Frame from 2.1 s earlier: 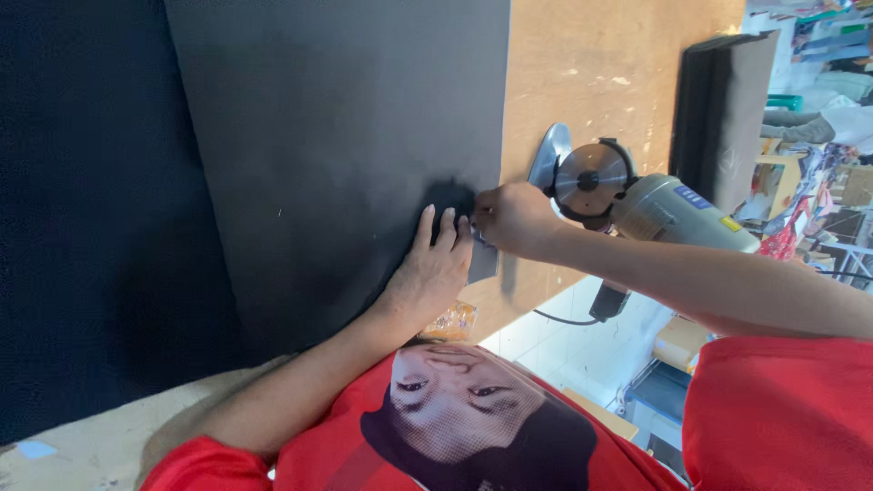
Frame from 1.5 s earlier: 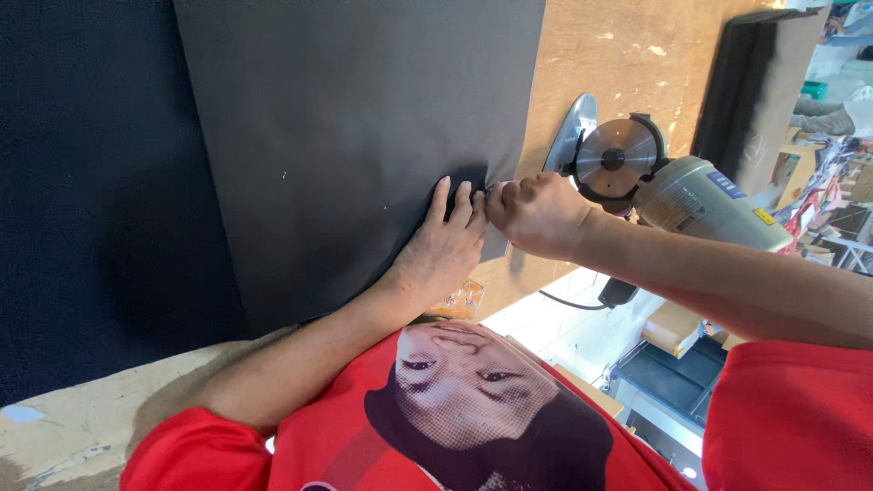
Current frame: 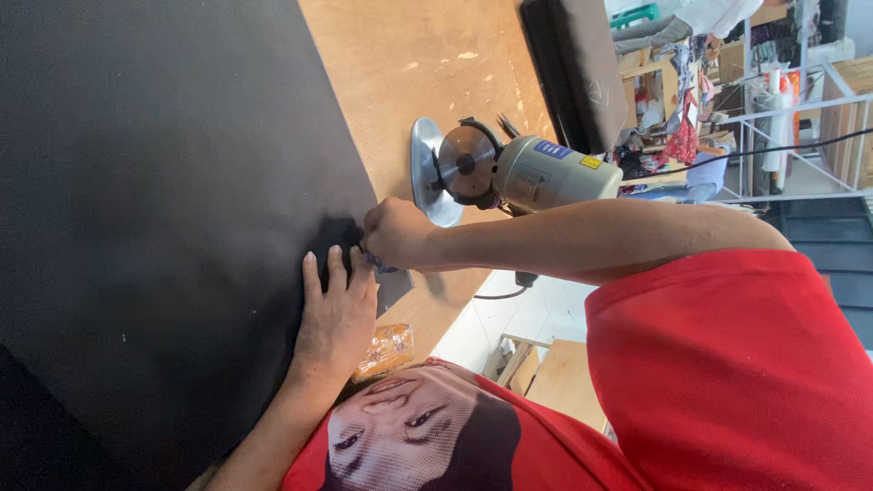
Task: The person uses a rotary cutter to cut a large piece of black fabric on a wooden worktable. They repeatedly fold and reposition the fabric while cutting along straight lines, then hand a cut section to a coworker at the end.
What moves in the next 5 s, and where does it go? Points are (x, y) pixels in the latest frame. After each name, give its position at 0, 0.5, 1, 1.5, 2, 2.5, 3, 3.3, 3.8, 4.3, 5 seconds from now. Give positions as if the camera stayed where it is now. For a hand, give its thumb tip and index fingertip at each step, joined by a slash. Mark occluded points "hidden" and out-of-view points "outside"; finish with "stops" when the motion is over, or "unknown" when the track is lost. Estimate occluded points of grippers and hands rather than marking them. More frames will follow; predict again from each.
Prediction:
left hand: (373, 294)/(362, 260) (370, 297)/(363, 264) (375, 295)/(362, 263) (371, 303)/(362, 273) (369, 305)/(359, 266) (371, 304)/(362, 268) (369, 305)/(360, 269) (372, 304)/(361, 268) (371, 302)/(361, 267) (372, 302)/(363, 266) (364, 306)/(351, 274)
right hand: (368, 244)/(370, 244) (370, 262)/(373, 252) (366, 250)/(371, 253) (377, 264)/(369, 252) (368, 244)/(375, 252) (395, 256)/(384, 248) (380, 243)/(384, 249) (395, 255)/(380, 244) (379, 239)/(378, 248) (386, 252)/(384, 247) (381, 277)/(371, 264)

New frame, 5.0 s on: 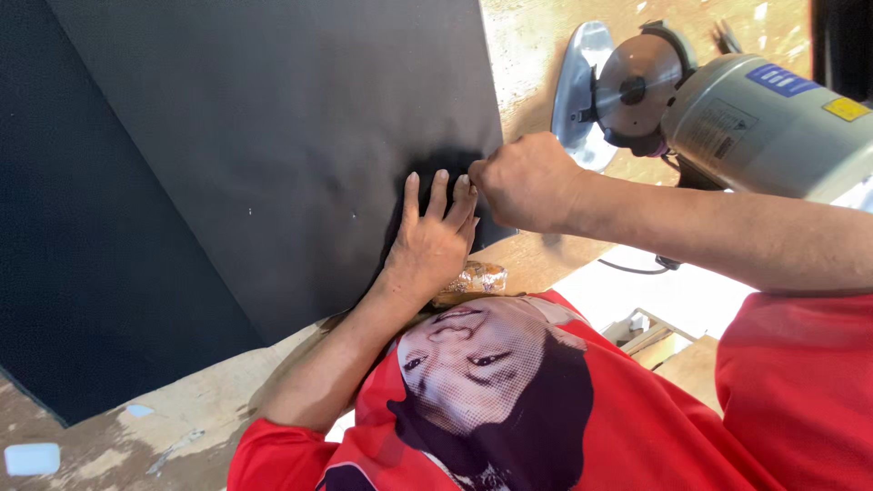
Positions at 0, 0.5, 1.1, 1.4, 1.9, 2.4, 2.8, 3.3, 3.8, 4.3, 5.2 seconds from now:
black fabric sheets: (177, 136) (177, 136) (177, 136) (177, 136) (177, 136) (177, 136) (177, 136) (177, 136) (177, 136) (177, 136) (259, 208)
awl with blue cloth-wrapped handle: hidden hidden hidden hidden (524, 188) (528, 171) (534, 171) (506, 145) (532, 191) (542, 214) (571, 249)
left hand: (474, 226)/(468, 189) (477, 232)/(473, 192) (492, 222)/(488, 181) (493, 222)/(487, 188) (491, 226)/(488, 193) (490, 223)/(489, 193) (494, 224)/(490, 188) (502, 213)/(498, 186) (482, 208)/(478, 174) (470, 228)/(466, 204) (315, 306)/(300, 284)
right hand: (499, 198)/(491, 183) (484, 184)/(505, 180) (525, 185)/(519, 169) (529, 183)/(525, 169) (526, 181)/(521, 175) (522, 162)/(538, 153) (537, 156)/(542, 143) (547, 173)/(539, 154) (541, 203)/(555, 201) (540, 210)/(553, 191) (494, 236)/(491, 224)

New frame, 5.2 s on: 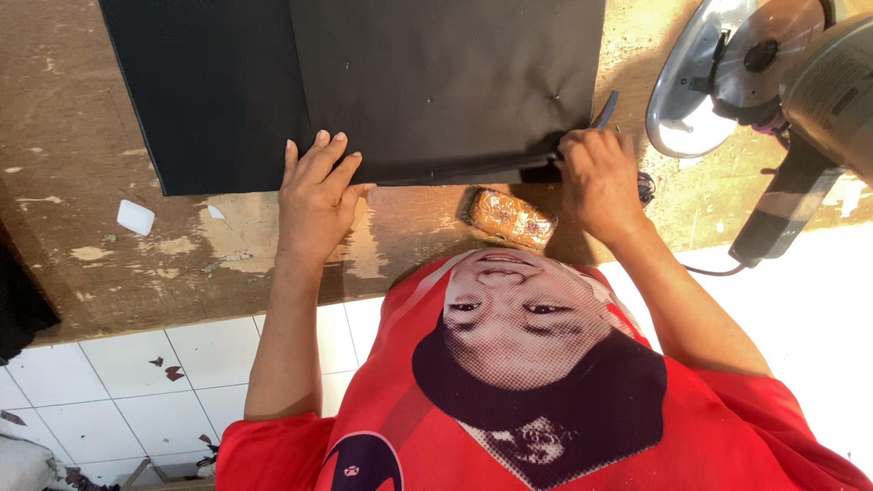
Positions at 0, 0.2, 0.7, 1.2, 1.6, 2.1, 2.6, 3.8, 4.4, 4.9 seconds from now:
black fabric sheets: (334, 61) (340, 62) (341, 63) (352, 65) (362, 44) (385, 18) outside (329, 4) stops
awl with blue cloth-wrapped handle: (640, 183) (640, 183) (640, 183) (640, 183) (640, 183) (640, 183) (640, 183) (595, 140) (616, 154) (616, 154)
left hand: (367, 184)/(358, 158) (372, 184)/(358, 158) (361, 180)/(356, 155) (343, 146)/(335, 137) (320, 67)/(304, 66) unknown
right hand: (563, 163)/(562, 147) (560, 143)/(565, 136) (561, 140)/(566, 134) (554, 176)/(560, 140) (607, 77)/(617, 69) unknown

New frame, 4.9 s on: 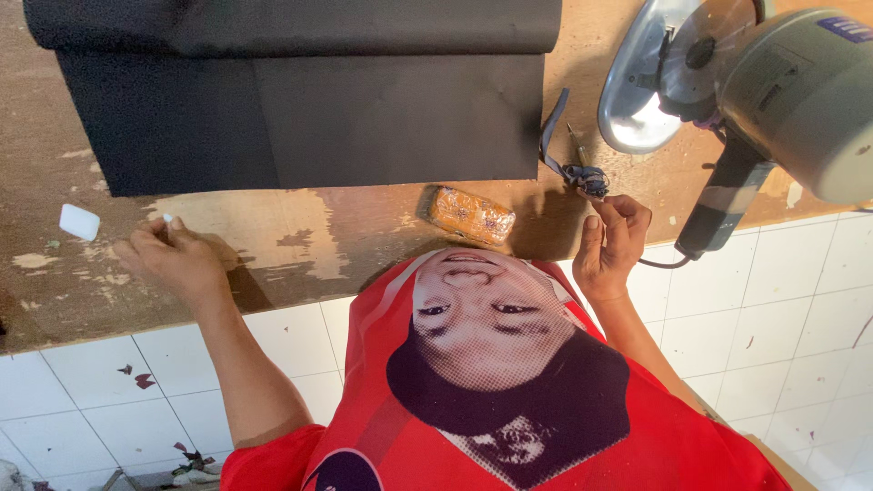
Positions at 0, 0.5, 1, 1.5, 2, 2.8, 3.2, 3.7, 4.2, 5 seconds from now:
small white chalk piece: (168, 218) (188, 211) (202, 202) (219, 203) (409, 210) (381, 81) (378, 83) (375, 78) (529, 120) (503, 80)
brown tape-wrapped block: (472, 215) (472, 215) (459, 209) (458, 207) (453, 203) (441, 195) stops
left hand: (176, 224)/(171, 232) (192, 218)/(189, 228) (196, 208)/(191, 206) (208, 207)/(222, 216) (400, 206)/(403, 213) (360, 191)/(345, 164) stops
right hand: (590, 215)/(595, 202) (524, 199)/(524, 191) (454, 195)/(454, 188) (452, 195)/(453, 189) (403, 213)/(398, 204) (381, 80)/(388, 79) (383, 83)/(386, 78) (381, 76)/(386, 73) (534, 122)/(541, 127) (515, 85)/(512, 79)

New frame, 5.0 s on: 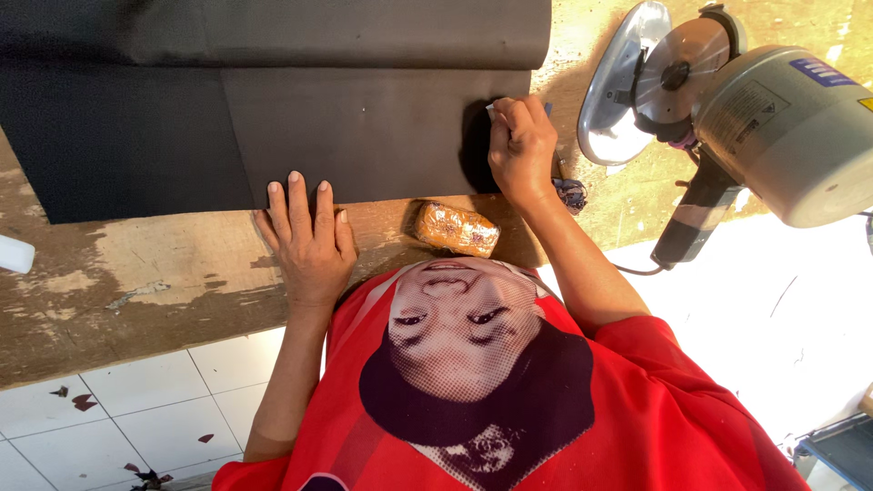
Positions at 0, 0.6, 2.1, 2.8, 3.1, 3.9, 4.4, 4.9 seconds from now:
awl with blue cloth-wrapped handle: (570, 190) (570, 190) (568, 200) (472, 184) (458, 154) (447, 149) (439, 132) (421, 152)
small white chalk piece: (491, 110) (548, 155) (558, 184) stops
left hand: (340, 217)/(326, 189) (340, 219)/(325, 190) (332, 227)/(318, 192) (319, 206)/(310, 167) (322, 194)/(316, 155) (317, 202)/(308, 164) (308, 201)/(298, 159) unknown
right hand: (497, 112)/(496, 107) (552, 160)/(553, 160) (561, 204)/(572, 191) (458, 188)/(475, 184) (454, 163)/(469, 152) (438, 162)/(452, 157) (430, 148)/(441, 144) (416, 166)/(426, 163)

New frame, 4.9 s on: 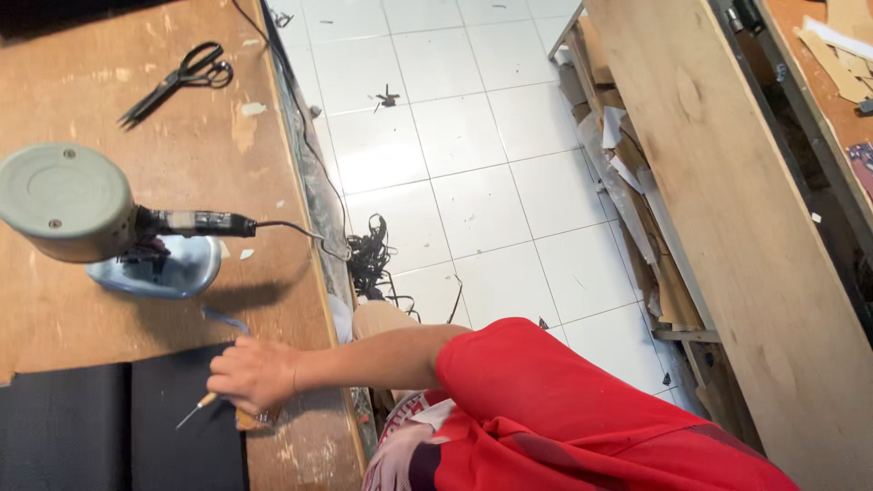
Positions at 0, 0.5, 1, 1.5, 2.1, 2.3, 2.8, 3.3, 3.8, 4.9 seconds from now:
awl with blue cloth-wrapped handle: (210, 398) (211, 393) (217, 387) (203, 417) outside outside (212, 476) (228, 474) (232, 489) (261, 450)
right hand: (227, 399)/(226, 390) (230, 401)/(220, 390) (232, 392)/(219, 386) (214, 423)/(198, 416) outside outside (215, 479)/(210, 481) (226, 484)/(223, 479) outside/(229, 490) (258, 470)/(254, 461)

